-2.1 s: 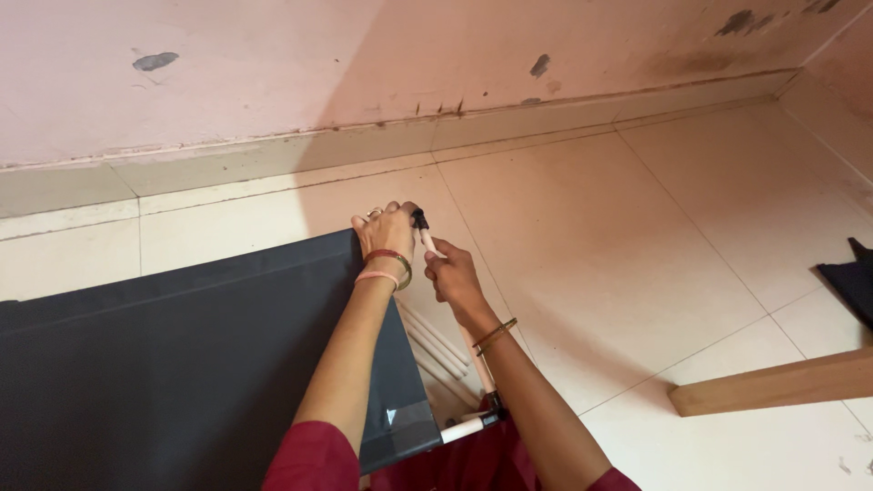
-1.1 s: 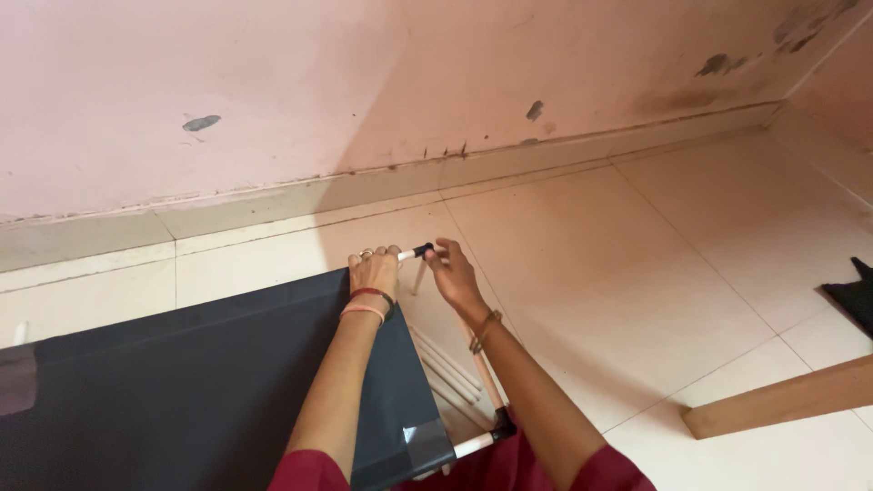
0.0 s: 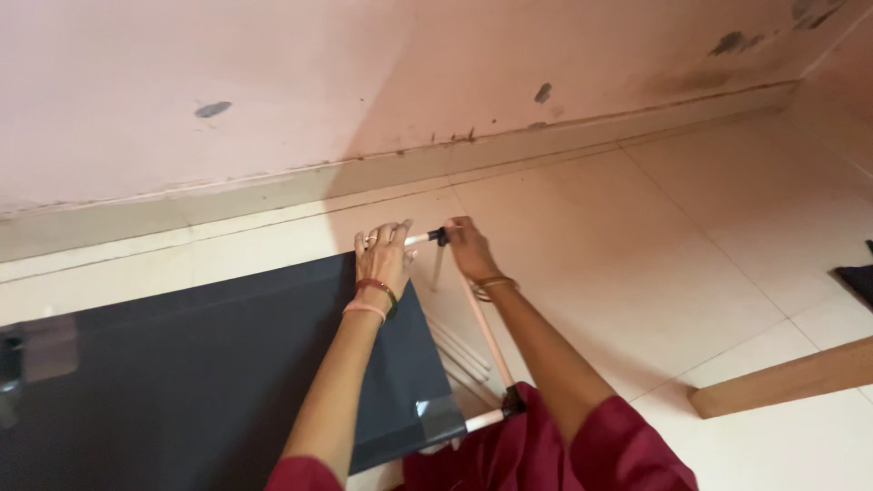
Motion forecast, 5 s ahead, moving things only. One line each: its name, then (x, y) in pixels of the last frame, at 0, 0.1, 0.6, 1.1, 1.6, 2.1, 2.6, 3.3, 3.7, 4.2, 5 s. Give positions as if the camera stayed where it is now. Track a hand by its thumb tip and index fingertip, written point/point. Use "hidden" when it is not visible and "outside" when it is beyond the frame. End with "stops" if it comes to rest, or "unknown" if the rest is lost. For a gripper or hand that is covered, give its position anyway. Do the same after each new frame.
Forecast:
black fabric shelf with white tube frame: (218, 389) (235, 394) (259, 369) (250, 371) (237, 375) (249, 364) (254, 367) (261, 371) (255, 362) (278, 354) (275, 357)
left hand: (412, 252)/(409, 220) (397, 265)/(393, 232) outside outside outside outside outside outside outside (20, 453)/(1, 461) (25, 293)/(22, 308)
right hand: (450, 220)/(450, 222) (465, 233)/(466, 230) (513, 337)/(506, 325) (517, 326)/(507, 314) (500, 321)/(506, 304) (324, 442)/(296, 413) (334, 441)/(312, 417) (345, 447)/(321, 410) (461, 241)/(472, 218) (442, 212)/(461, 204) (239, 258)/(254, 256)

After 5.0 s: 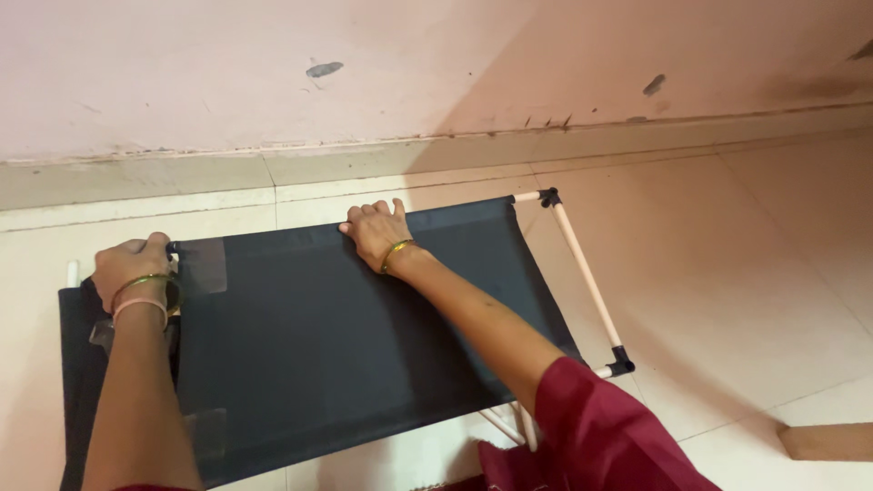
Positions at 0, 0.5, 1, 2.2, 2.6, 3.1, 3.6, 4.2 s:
left hand: (165, 238)/(158, 251) (164, 240)/(156, 244) (162, 234)/(154, 248) (206, 241)/(177, 262) (201, 246)/(169, 263) (150, 280)/(110, 275) (0, 475)/(52, 444) (114, 449)/(124, 433)
right hand: (346, 228)/(357, 228) (360, 223)/(371, 223) (383, 219)/(392, 214) (544, 182)/(537, 190) (534, 195)/(535, 198) (560, 228)/(570, 217) (627, 335)/(621, 329) (634, 333)/(623, 329)

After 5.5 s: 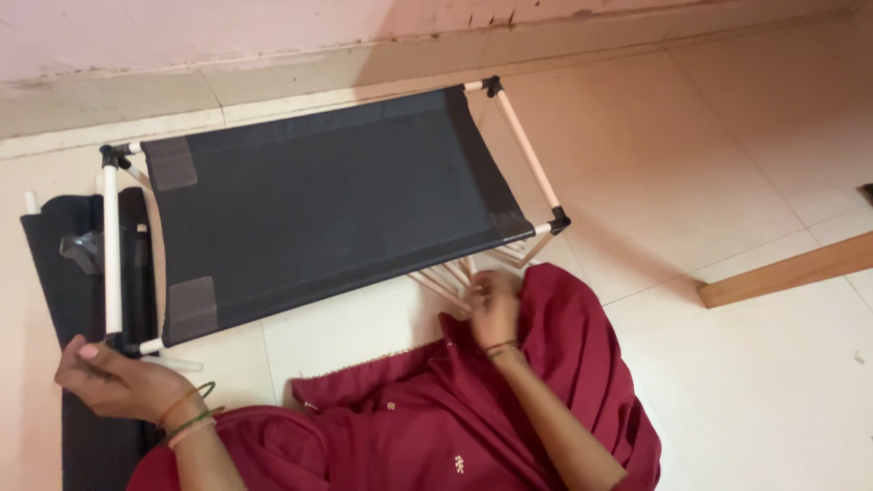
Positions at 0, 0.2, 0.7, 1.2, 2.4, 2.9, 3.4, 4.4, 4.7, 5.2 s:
black fabric shelf with white tube frame: (327, 207) (330, 202) (342, 196) (345, 190) (367, 188) (361, 191) (363, 190) (365, 185) stops
white rod with black corner connector: hidden hidden (410, 294) (328, 259) (121, 280) (112, 302) (111, 292) (92, 300) (96, 300) (69, 303)
left hand: (86, 357)/(87, 346) (97, 356)/(77, 354) (85, 355)/(104, 337) (87, 353)/(92, 341) (108, 355)/(143, 344) (98, 361)/(132, 334) (98, 359)/(137, 337) (100, 361)/(133, 331) (103, 360)/(131, 327) (102, 358)/(146, 322)
right hand: (479, 294)/(477, 278) (442, 305)/(439, 283) (442, 310)/(437, 295) (311, 311)/(301, 299) (82, 334)/(75, 327) (59, 354)/(73, 338) (54, 350)/(72, 329) (80, 349)/(72, 347) (83, 347)/(72, 342) outside

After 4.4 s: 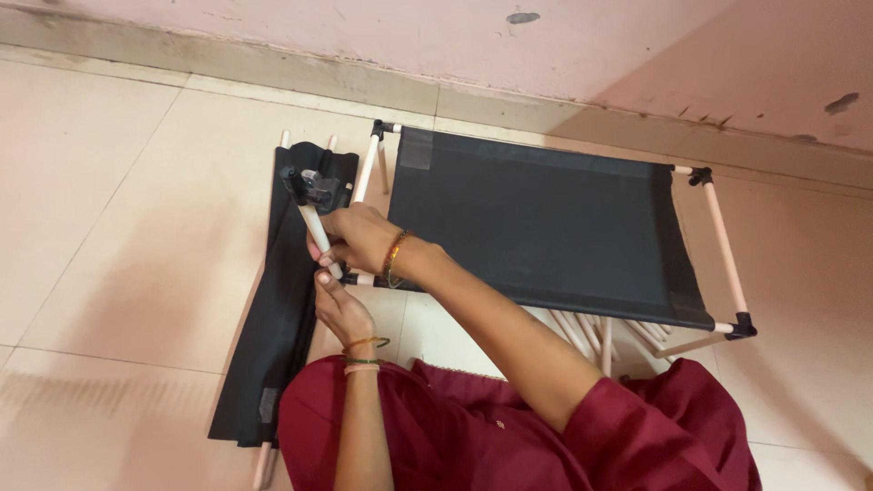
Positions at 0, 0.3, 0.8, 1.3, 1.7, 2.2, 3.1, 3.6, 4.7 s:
black fabric shelf with white tube frame: (543, 222) (541, 221) (544, 220) (540, 222) (540, 224) (543, 227) (544, 224) (524, 230) (542, 221)
white rod with black corner connector: (314, 226) (314, 228) (316, 222) (323, 236) (314, 248) (319, 243) (317, 248) (323, 240) (323, 240)
bunch of white rods: (597, 334) (597, 334) (597, 334) (597, 334) (597, 334) (597, 334) (597, 334) (597, 334) (514, 334)
left hand: (320, 273)/(336, 262) (317, 274)/(333, 258) (316, 272)/(343, 259) (308, 273)/(348, 278) (306, 271)/(337, 264) (309, 271)/(341, 267) (301, 278)/(336, 264) (301, 285)/(299, 273) (483, 339)/(489, 320)
right hand: (325, 259)/(322, 255) (326, 258)/(321, 251) (253, 206)/(293, 193) (286, 179)/(307, 207) (263, 204)/(274, 206) (298, 231)/(290, 185) (318, 245)/(321, 169) (551, 378)/(547, 368) (531, 305)/(538, 281)

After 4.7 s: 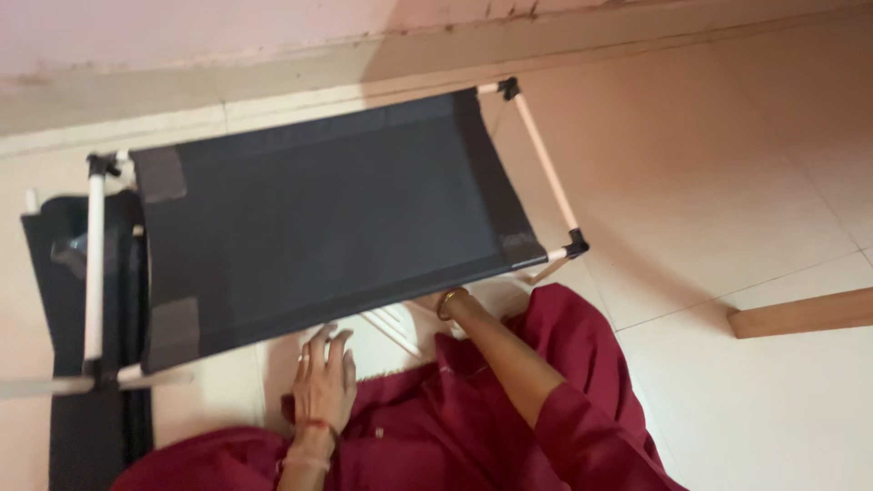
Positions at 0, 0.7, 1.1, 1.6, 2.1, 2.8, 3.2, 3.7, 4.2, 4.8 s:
white rod with black corner connector: hidden hidden (378, 350) (378, 350) (367, 357) (472, 295) (695, 189) (689, 188) (658, 201) (659, 207)
bunch of white rods: (393, 325) (358, 362) (368, 369) (369, 375) stops
left hand: (349, 354)/(348, 332) (330, 358)/(314, 340) (354, 357)/(337, 349) (343, 350)/(337, 347) (321, 354)/(320, 344) (320, 357)/(305, 342) (329, 352)/(314, 328) stops
right hand: (402, 288)/(404, 257) (406, 347)/(399, 324) (418, 338)/(408, 325) (428, 337)/(419, 320) (394, 364)/(384, 350) (480, 344)/(469, 338) (655, 215)/(660, 205) (647, 210)/(658, 203) (622, 222)/(638, 219) (614, 223)/(643, 238)

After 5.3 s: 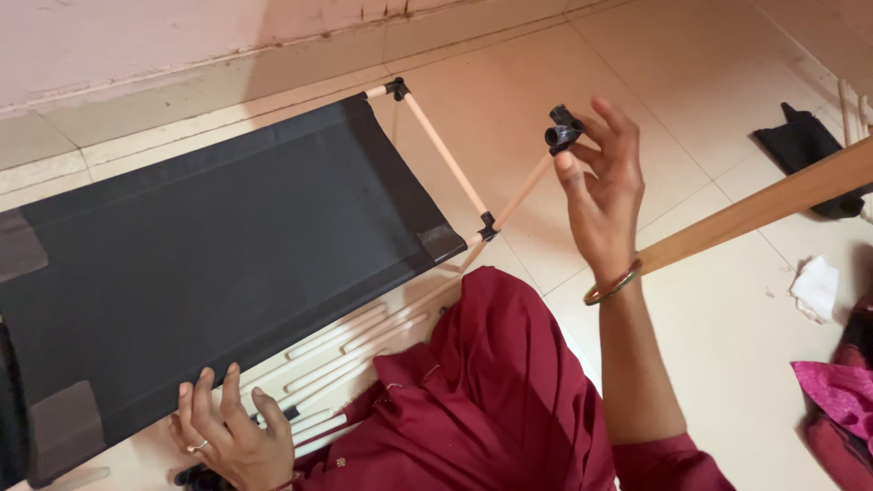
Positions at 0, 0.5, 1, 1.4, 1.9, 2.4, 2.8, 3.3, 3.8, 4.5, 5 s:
white rod with black corner connector: (532, 179) (522, 183) (523, 190) (515, 186) (518, 183) (524, 194) (527, 192) (525, 195) (526, 212) (526, 197) (526, 197)
left hand: (254, 391)/(234, 372) (253, 391)/(234, 371) (251, 394)/(235, 371) (252, 392)/(235, 374) (250, 390)/(233, 380) (246, 393)/(234, 372) (247, 397)/(230, 373) (243, 395)/(227, 373) (244, 397)/(229, 375) (245, 389)/(231, 366) (222, 407)/(224, 390)
right hand: (556, 154)/(597, 107) (534, 141)/(549, 117) (558, 108)/(556, 99) (539, 114)/(546, 134) (549, 122)/(546, 147) (605, 141)/(551, 131) (507, 207)/(522, 194) (504, 208)/(502, 191) (567, 126)/(538, 136) (548, 207)/(554, 186) (350, 390)/(334, 382)

